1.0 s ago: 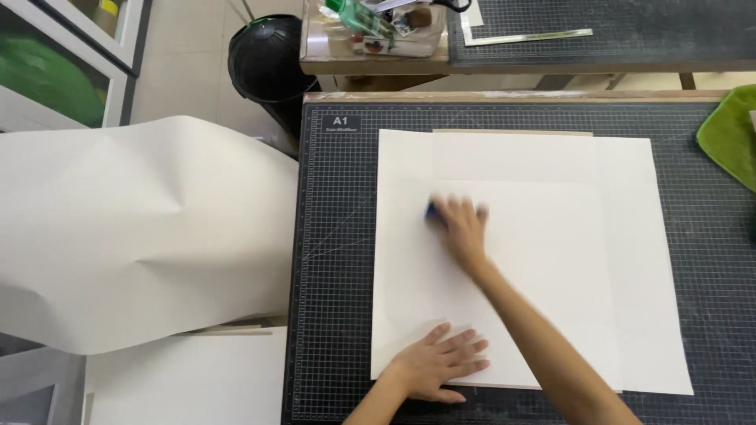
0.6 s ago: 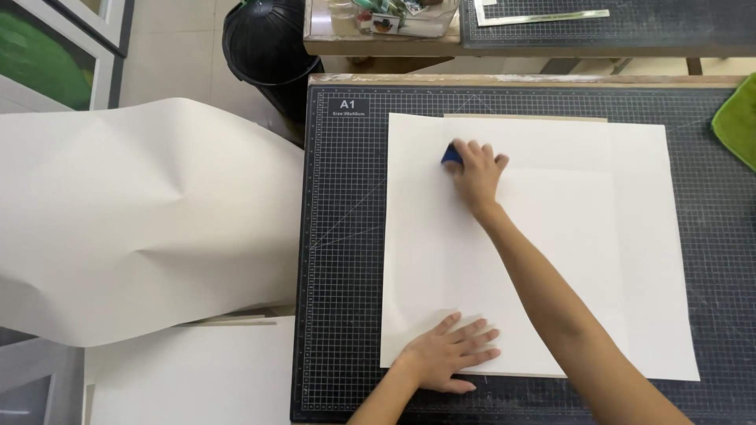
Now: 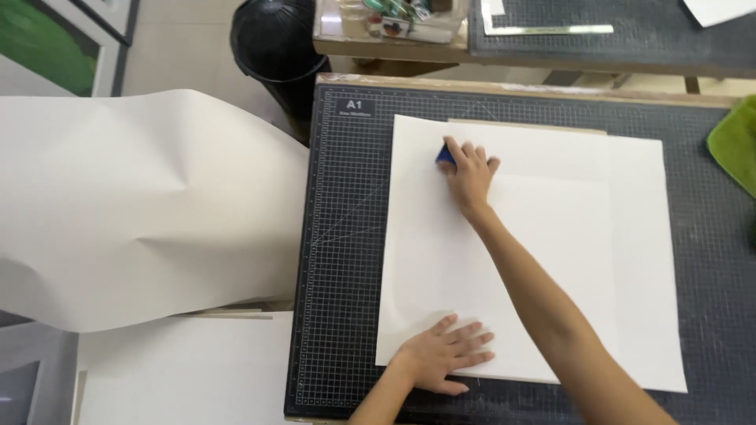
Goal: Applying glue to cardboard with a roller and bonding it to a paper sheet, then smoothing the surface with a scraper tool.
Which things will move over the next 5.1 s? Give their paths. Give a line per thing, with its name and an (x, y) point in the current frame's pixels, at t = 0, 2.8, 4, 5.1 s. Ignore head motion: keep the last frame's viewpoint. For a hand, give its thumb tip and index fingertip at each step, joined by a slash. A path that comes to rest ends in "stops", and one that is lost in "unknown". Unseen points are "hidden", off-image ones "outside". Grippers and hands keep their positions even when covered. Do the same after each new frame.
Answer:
blue plastic scraper: (446, 155) (365, 159) (385, 154) (382, 287)
right hand: (442, 170)/(444, 147) (369, 170)/(356, 153) (435, 249)/(440, 224) (435, 253)/(438, 230)

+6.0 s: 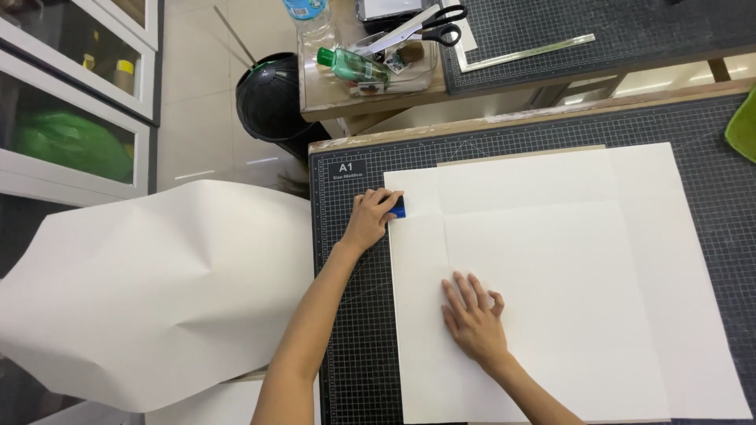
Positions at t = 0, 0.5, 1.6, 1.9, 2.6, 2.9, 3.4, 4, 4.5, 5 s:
blue plastic scraper: (397, 207) (432, 204) (389, 375) (411, 375) (435, 379) (479, 415) (461, 325) (448, 336) (487, 302) (469, 341)
left hand: (392, 214)/(402, 193) (423, 211)/(438, 191) (401, 384)/(412, 372) (423, 382)/(435, 369) (446, 382)/(457, 369) (468, 401)/(468, 385) outside/(523, 404) outside/(523, 403) (418, 354)/(412, 342) (432, 320)/(426, 309)
right hand: (446, 307)/(445, 282) (446, 306)/(446, 281) (446, 307)/(445, 285) (447, 308)/(445, 285) (451, 306)/(448, 286) (481, 383)/(452, 354) (449, 372)/(448, 366) (433, 390)/(433, 381) (471, 310)/(481, 294) (466, 346)/(478, 325)

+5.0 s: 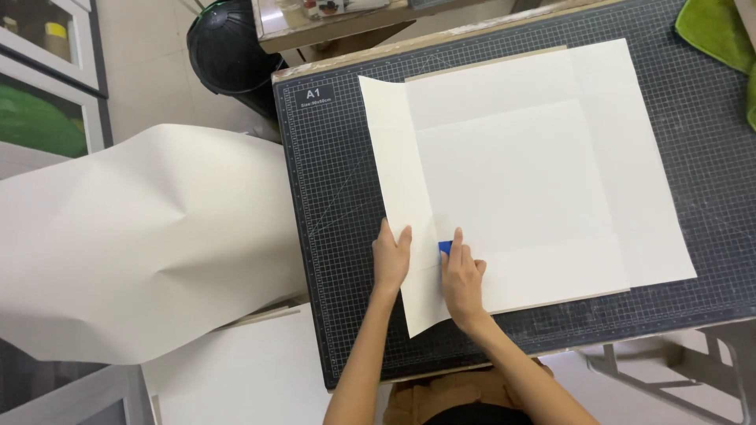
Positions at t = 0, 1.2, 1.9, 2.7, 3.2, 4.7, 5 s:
blue plastic scraper: (448, 248) (424, 125) (420, 137) (428, 144) (425, 137) (467, 221) (477, 249)
left hand: (409, 226)/(404, 219) (411, 231)/(402, 219) (430, 261)/(415, 238) (426, 260)/(418, 238) (422, 261)/(417, 239) (401, 272)/(374, 251) (412, 269)/(388, 244)
right hand: (445, 253)/(454, 232) (424, 132)/(433, 106) (424, 149)/(421, 139) (420, 151)/(422, 129) (418, 139)/(421, 115) (475, 232)/(469, 224) (486, 251)/(495, 238)

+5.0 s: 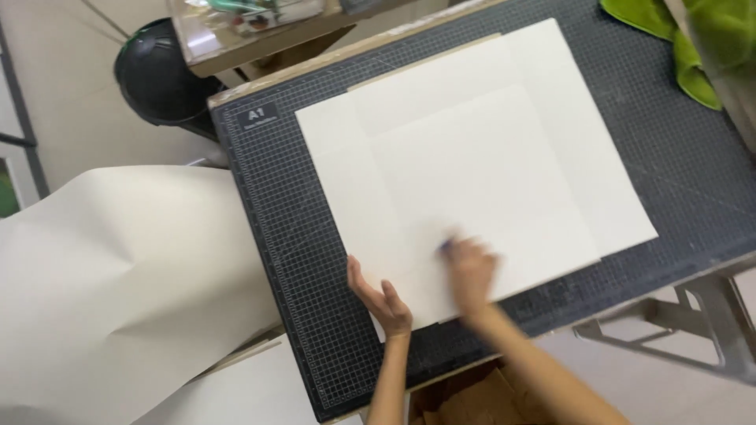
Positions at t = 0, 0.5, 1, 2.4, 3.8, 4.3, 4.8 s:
blue plastic scraper: (448, 248) (427, 260) hidden (529, 80) (529, 101) (569, 182) (377, 166)
white paper sheet bonded to cardboard: (463, 174) (463, 174) (463, 174) (463, 174) (463, 174) (463, 174) (425, 165)
left hand: (382, 282)/(355, 259) (389, 275)/(365, 252) (391, 275)/(368, 256) (411, 266)/(384, 247) (412, 263)/(385, 245) (405, 263)/(377, 246) (397, 256)/(366, 242)
right hand: (456, 248)/(463, 233) (433, 264)/(441, 249) (419, 279)/(422, 265) (523, 96)/(525, 80) (533, 111)/(525, 96) (566, 187)/(557, 169) (391, 160)/(397, 142)

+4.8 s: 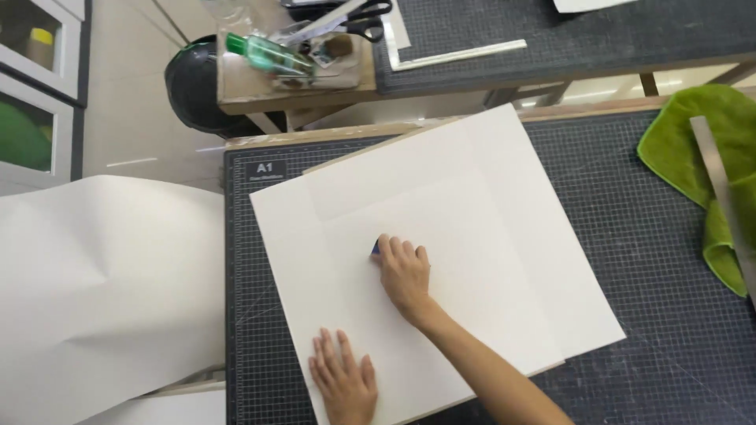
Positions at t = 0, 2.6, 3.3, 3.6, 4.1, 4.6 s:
blue plastic scraper: (378, 248) (383, 266) (463, 179) (481, 172) (544, 195) (568, 275)
left hand: (368, 355)/(341, 332) (345, 325)/(332, 308) (333, 277)/(313, 252) stops
right hand: (393, 245)/(404, 230) (405, 275)/(402, 252) (465, 189)/(464, 172) (492, 175)/(496, 153) (527, 204)/(538, 187) (548, 286)/(569, 268)

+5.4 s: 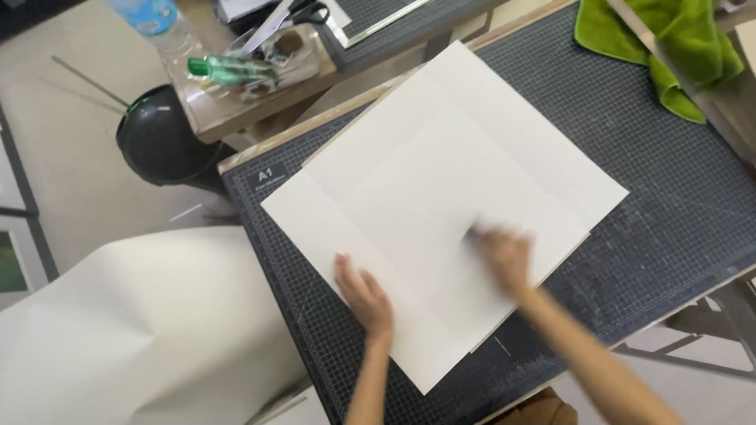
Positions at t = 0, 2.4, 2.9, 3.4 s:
blue plastic scraper: (472, 234) (322, 185) (400, 278) (658, 137)
right hand: (483, 246)/(480, 230) (331, 192)/(322, 187) (402, 285)/(390, 267) (667, 131)/(677, 115)

